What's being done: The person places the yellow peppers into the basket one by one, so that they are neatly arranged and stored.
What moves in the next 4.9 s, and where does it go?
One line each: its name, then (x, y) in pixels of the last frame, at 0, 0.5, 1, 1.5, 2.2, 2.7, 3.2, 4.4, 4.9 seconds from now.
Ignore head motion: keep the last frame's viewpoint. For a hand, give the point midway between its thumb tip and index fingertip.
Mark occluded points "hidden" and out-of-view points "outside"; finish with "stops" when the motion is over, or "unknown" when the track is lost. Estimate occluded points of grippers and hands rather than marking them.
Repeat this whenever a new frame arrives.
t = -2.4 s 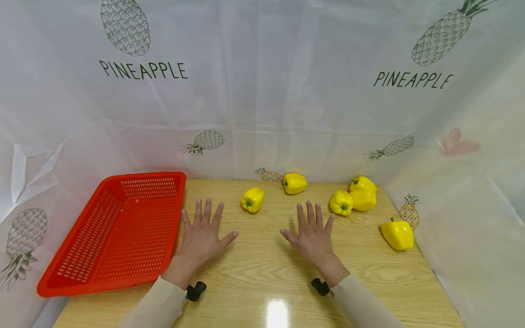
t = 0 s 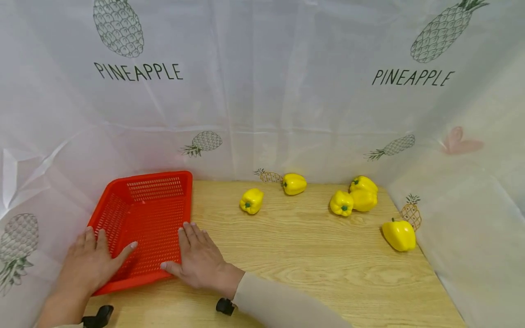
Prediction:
red plastic basket: (139, 231) (164, 229) (197, 223) (226, 222) (243, 228) (237, 230) stops
yellow bell pepper: (251, 201) (251, 201) (251, 201) (251, 201) (251, 201) (251, 201) (251, 201) (251, 201) (281, 192)
left hand: (109, 241) (133, 237) (170, 232) (201, 232) (203, 227) (197, 219) (193, 217) stops

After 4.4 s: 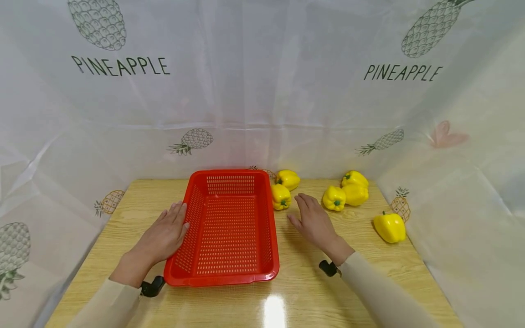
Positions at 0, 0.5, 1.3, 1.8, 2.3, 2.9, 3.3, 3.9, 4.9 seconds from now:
yellow bell pepper: (281, 197) (277, 192) (284, 200) (296, 206) (297, 205) (296, 204) (300, 206) (297, 202) (285, 183)
right hand: (293, 208) (280, 198) (293, 203) (305, 209) (298, 204) (299, 205) (307, 208) (303, 206) (290, 186)

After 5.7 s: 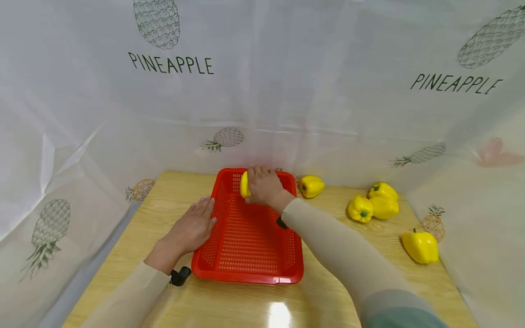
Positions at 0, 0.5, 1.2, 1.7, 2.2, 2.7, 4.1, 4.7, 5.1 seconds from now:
yellow bell pepper: (246, 185) (242, 197) (241, 199) (240, 199) (240, 198) (238, 198) (244, 199) stops
right hand: (248, 187) (244, 199) (243, 202) (241, 200) (241, 200) (240, 199) (262, 190) (303, 195) (353, 207)

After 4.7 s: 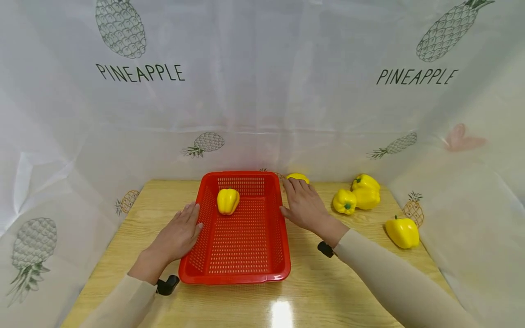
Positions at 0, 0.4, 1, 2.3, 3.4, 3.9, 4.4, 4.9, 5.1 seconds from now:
yellow bell pepper: (402, 232) (402, 232) (395, 227) (350, 231) (321, 221) (319, 222) (318, 218) (316, 211) (314, 208)
right hand: (284, 194) (334, 203) (399, 225) (355, 234) (329, 222) (326, 223) (324, 221) (320, 214) (318, 210)

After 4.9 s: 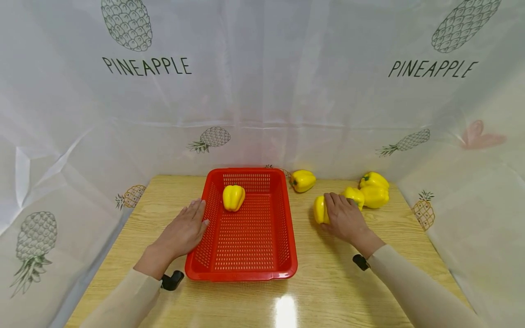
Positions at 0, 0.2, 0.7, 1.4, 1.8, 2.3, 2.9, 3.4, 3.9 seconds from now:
yellow bell pepper: (322, 210) (320, 206) (306, 182) (252, 176) (251, 189) (252, 194) stops
right hand: (327, 212) (325, 208) (311, 184) (255, 178) (254, 191) (256, 197) (256, 201) (256, 202) (254, 194)

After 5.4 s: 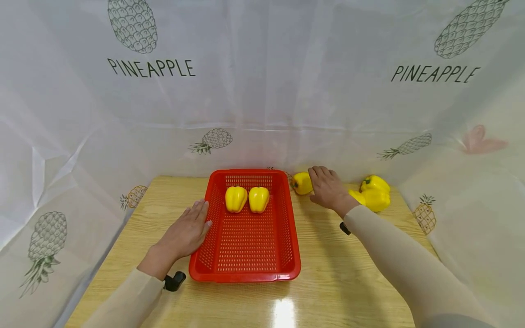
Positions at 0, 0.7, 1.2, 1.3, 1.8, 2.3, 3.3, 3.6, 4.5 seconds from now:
yellow bell pepper: (303, 183) (300, 184) (300, 184) (300, 184) (304, 187) (304, 193) (308, 208) stops
right hand: (312, 185) (307, 184) (304, 185) (305, 185) (309, 185) (309, 192) (317, 214) (316, 213) (312, 209)

